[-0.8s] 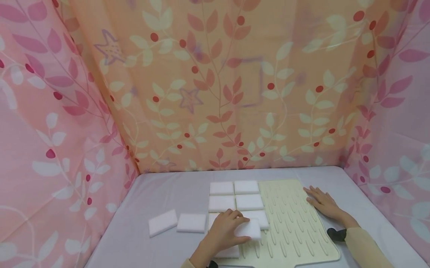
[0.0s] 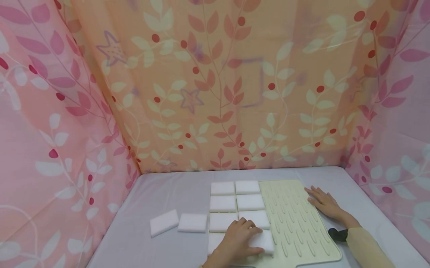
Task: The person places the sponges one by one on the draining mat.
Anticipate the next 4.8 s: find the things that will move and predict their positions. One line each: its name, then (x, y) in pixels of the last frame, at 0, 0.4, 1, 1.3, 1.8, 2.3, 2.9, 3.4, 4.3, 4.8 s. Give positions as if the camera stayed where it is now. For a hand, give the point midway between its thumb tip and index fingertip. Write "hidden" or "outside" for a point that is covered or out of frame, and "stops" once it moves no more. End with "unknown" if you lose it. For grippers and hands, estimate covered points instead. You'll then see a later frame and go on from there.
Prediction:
left hand: (263, 242) (264, 242) (265, 245) (264, 245) (256, 240) (244, 235) (246, 236) (247, 237) (222, 226) (202, 224)

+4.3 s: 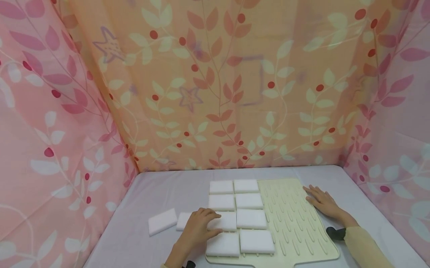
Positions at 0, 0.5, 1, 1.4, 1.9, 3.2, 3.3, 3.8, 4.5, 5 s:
white rectangular sponge: (163, 222) (163, 222) (163, 222) (163, 222) (165, 222) (164, 215) (166, 213) (179, 209) (192, 206) (201, 203)
left hand: (221, 225) (201, 224) (185, 221) (174, 220) (163, 223) (161, 216) (163, 214) (175, 209) (189, 206) (197, 203)

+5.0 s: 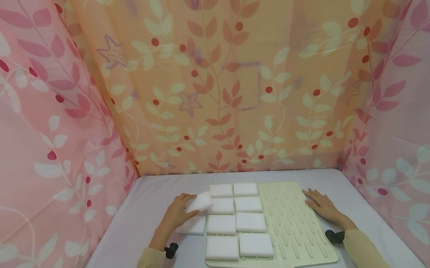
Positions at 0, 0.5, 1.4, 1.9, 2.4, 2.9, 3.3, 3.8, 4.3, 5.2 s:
white rectangular sponge: (200, 203) (208, 202) (236, 199) (248, 199) (257, 199) (267, 200) (275, 202) stops
left hand: (197, 206) (205, 204) (233, 203) (244, 203) (254, 202) (265, 204) (271, 206) stops

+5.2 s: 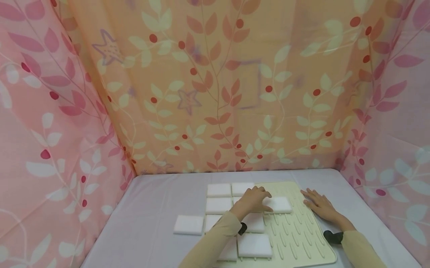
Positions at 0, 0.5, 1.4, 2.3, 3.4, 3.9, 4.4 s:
left hand: (272, 206) (268, 205) (252, 204) (230, 204) (203, 213) (195, 221) (189, 226)

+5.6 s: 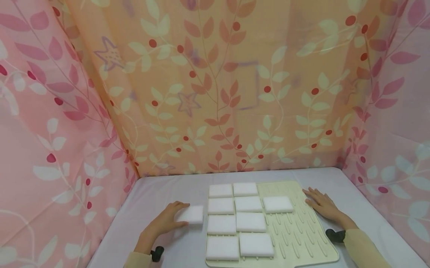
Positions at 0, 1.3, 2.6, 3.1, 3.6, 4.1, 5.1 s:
white rectangular sponge: (190, 215) (213, 207) (244, 207) (257, 208) (268, 211) (279, 216) (282, 223)
left hand: (187, 216) (213, 208) (245, 210) (257, 212) (269, 214) (279, 219) (282, 226)

